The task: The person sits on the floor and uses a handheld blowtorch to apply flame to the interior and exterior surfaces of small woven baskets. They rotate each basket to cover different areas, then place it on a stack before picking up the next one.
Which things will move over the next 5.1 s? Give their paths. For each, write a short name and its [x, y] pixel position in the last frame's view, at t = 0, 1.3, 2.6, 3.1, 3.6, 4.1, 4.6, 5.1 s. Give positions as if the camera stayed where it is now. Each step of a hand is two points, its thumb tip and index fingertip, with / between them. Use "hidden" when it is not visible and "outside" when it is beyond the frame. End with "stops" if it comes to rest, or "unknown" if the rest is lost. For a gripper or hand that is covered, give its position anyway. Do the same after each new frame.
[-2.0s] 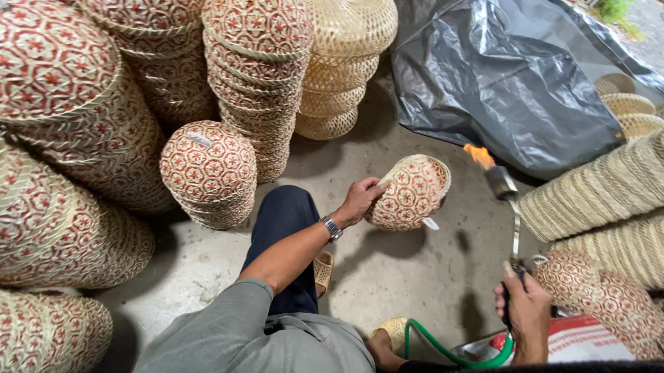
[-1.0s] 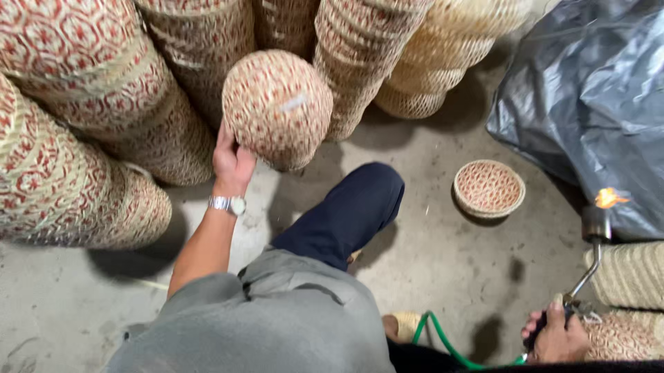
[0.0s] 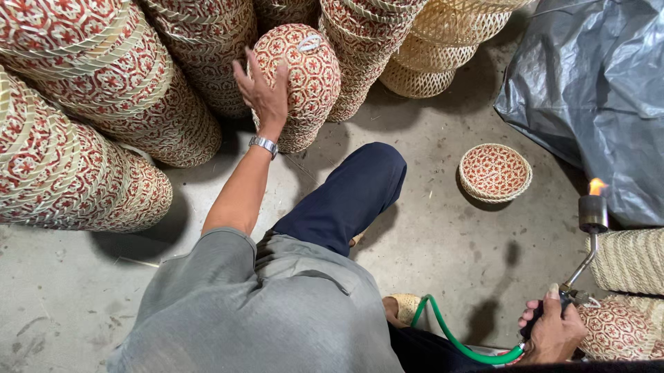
gas blowtorch with green hose: [586, 261] [649, 297] [516, 251] [466, 259] [488, 277] [520, 264] [538, 267] [532, 265]
red-patterned woven basket with white loop: [294, 73] [280, 61] stops
red-patterned woven basket with white loop: [495, 171] [495, 171] [426, 238] [401, 253] [456, 186] [472, 156] [471, 141] [479, 136]
red-patterned woven basket with white loop: hidden hidden [463, 252] [434, 271] [430, 280] stops
left hand: [284, 64]/[245, 50] [492, 193]/[502, 178] [445, 239]/[431, 243] [423, 246]/[416, 251] [438, 177]/[436, 177] [480, 107]/[451, 122] [462, 86]/[470, 98] [457, 91]/[480, 100]
right hand: [553, 289]/[543, 300] [600, 307]/[590, 314] [476, 252]/[482, 269] [437, 257]/[445, 273] [467, 285]/[463, 291] [514, 308]/[505, 324] [527, 317]/[517, 337] [519, 314]/[510, 331]

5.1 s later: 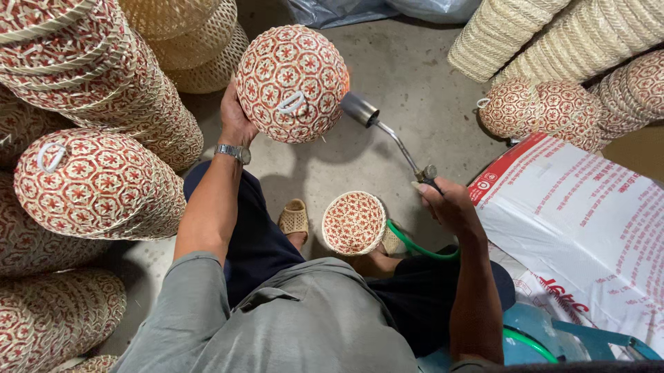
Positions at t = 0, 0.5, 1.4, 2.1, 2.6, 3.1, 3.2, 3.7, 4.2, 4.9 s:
gas blowtorch with green hose: [400, 145] [394, 149] [401, 140] [383, 133] [375, 160] [384, 156] [382, 162] [404, 114] [413, 133] [409, 130]
red-patterned woven basket with white loop: [292, 84] [294, 75] [294, 76] [303, 85] [301, 87] [301, 72] [300, 68] [314, 92] [307, 91] [294, 88]
left hand: [234, 73]/[258, 62] [240, 78]/[263, 64] [239, 62]/[257, 72] [275, 95]/[287, 94] [266, 95]/[275, 84] [251, 80]/[262, 73] [247, 76]/[259, 68] [278, 79]/[288, 84] [263, 78]/[275, 80] [310, 127]/[300, 126]
right hand: [423, 186]/[429, 203] [413, 188]/[420, 204] [421, 180]/[427, 199] [406, 171]/[412, 185] [402, 192]/[411, 203] [409, 190]/[417, 207] [407, 194]/[417, 211] [428, 155]/[433, 172] [438, 172]/[443, 188] [433, 166]/[440, 183]

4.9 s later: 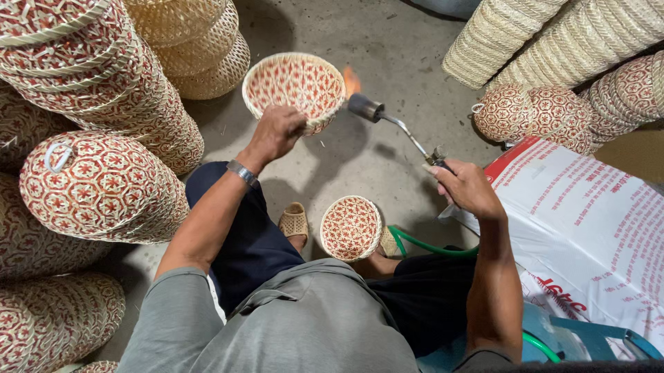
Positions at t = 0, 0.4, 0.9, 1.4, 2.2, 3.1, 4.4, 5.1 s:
gas blowtorch with green hose: [408, 133] [405, 112] [411, 101] [413, 101] [363, 135] [359, 135] [388, 135] [406, 137]
red-patterned woven basket with white loop: [295, 92] [318, 103] [344, 120] [359, 166] [336, 128] [323, 88] [310, 75] [316, 89]
left hand: [311, 130]/[301, 129] [323, 158]/[320, 154] [348, 178]/[353, 171] [336, 128]/[324, 103] [304, 137]/[304, 127] [300, 127]/[287, 112] [283, 109]/[268, 96] [282, 103]/[275, 95]
right hand: [431, 167]/[438, 185] [419, 143]/[428, 162] [389, 144]/[404, 157] [402, 154]/[417, 159] [382, 175]/[389, 174] [374, 167]/[385, 166] [403, 167]/[413, 176] [418, 178]/[423, 197]

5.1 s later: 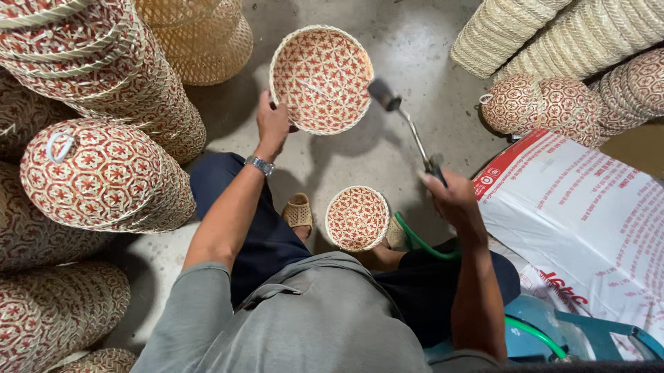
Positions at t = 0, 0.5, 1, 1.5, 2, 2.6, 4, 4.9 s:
gas blowtorch with green hose: [414, 132] [439, 123] [463, 132] [406, 143] [417, 130] [413, 130] [397, 148] [391, 110]
red-patterned woven basket with white loop: [322, 80] [319, 91] [313, 99] [325, 97] [312, 93] [303, 72] [305, 77] [314, 87]
left hand: [286, 95]/[279, 86] [273, 75]/[273, 62] [320, 62]/[337, 49] [321, 85]/[316, 75] [273, 70]/[282, 65] [253, 78]/[262, 67] [265, 65]/[271, 58] [276, 81]/[282, 75]
right hand: [425, 174]/[430, 193] [447, 166]/[448, 186] [466, 180]/[462, 200] [426, 188]/[431, 205] [431, 167]/[436, 187] [429, 172]/[434, 191] [423, 179]/[427, 191] [418, 152]/[421, 162]

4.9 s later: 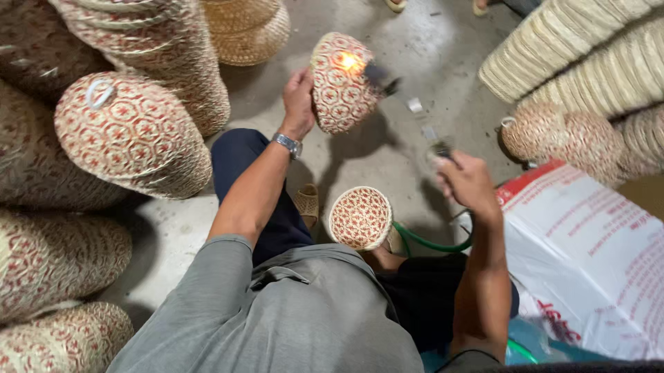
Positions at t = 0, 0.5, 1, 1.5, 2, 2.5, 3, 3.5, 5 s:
gas blowtorch with green hose: [420, 116] [482, 138] [480, 133] [492, 130] [489, 129] [500, 133] [511, 160] [511, 147] [452, 145]
red-patterned woven basket with white loop: [343, 83] [228, 65] [103, 115] [108, 124] [101, 112] [115, 116] stops
red-patterned woven basket with white loop: [360, 218] [360, 218] [360, 218] [360, 218] [360, 218] [360, 218] [360, 218] [361, 214] [351, 77]
left hand: [309, 71]/[315, 66] [160, 104]/[150, 77] [60, 164]/[53, 145] [74, 143]/[46, 155] [130, 103]/[59, 73] [240, 144]/[202, 116] [366, 227]/[370, 194] [354, 243]/[360, 245] [307, 59]/[324, 60]
right hand: [440, 161]/[440, 172] [478, 176]/[477, 190] [476, 178]/[474, 188] [485, 177]/[480, 188] [480, 174]/[476, 190] [489, 177]/[485, 186] [495, 183]/[490, 195] [489, 182]/[489, 195] [463, 190]/[464, 209]

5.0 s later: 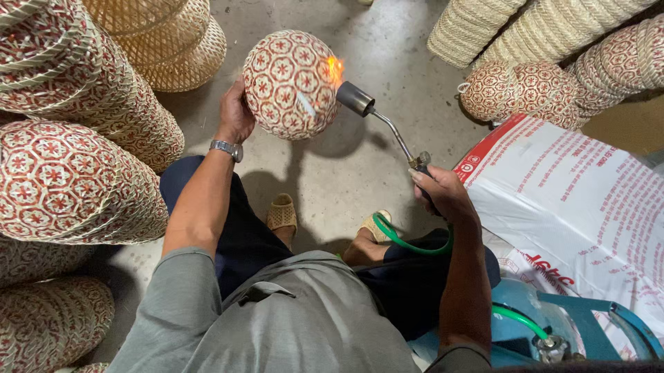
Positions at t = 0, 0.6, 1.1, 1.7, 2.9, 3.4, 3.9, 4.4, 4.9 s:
gas blowtorch with green hose: [395, 132] [394, 142] [394, 142] [423, 130] [391, 140] [394, 107] [416, 115] [385, 119] [400, 111]
red-patterned woven basket with white loop: [292, 84] [302, 76] [295, 71] [295, 68] [299, 62] [310, 80] [304, 86] [303, 81] [286, 69]
left hand: [239, 77]/[257, 75] [257, 84]/[277, 73] [254, 70]/[266, 65] [253, 68]/[266, 63] [260, 68]/[268, 58] [287, 68]/[295, 67] [256, 75]/[265, 72] [285, 84]/[289, 81] [295, 122]/[301, 120]
right hand: [416, 173]/[421, 191] [409, 178]/[413, 198] [409, 180]/[412, 199] [435, 175]/[433, 194] [416, 175]/[423, 193] [417, 147]/[422, 165] [439, 150]/[440, 165] [408, 154]/[411, 169] [417, 145]/[424, 161]

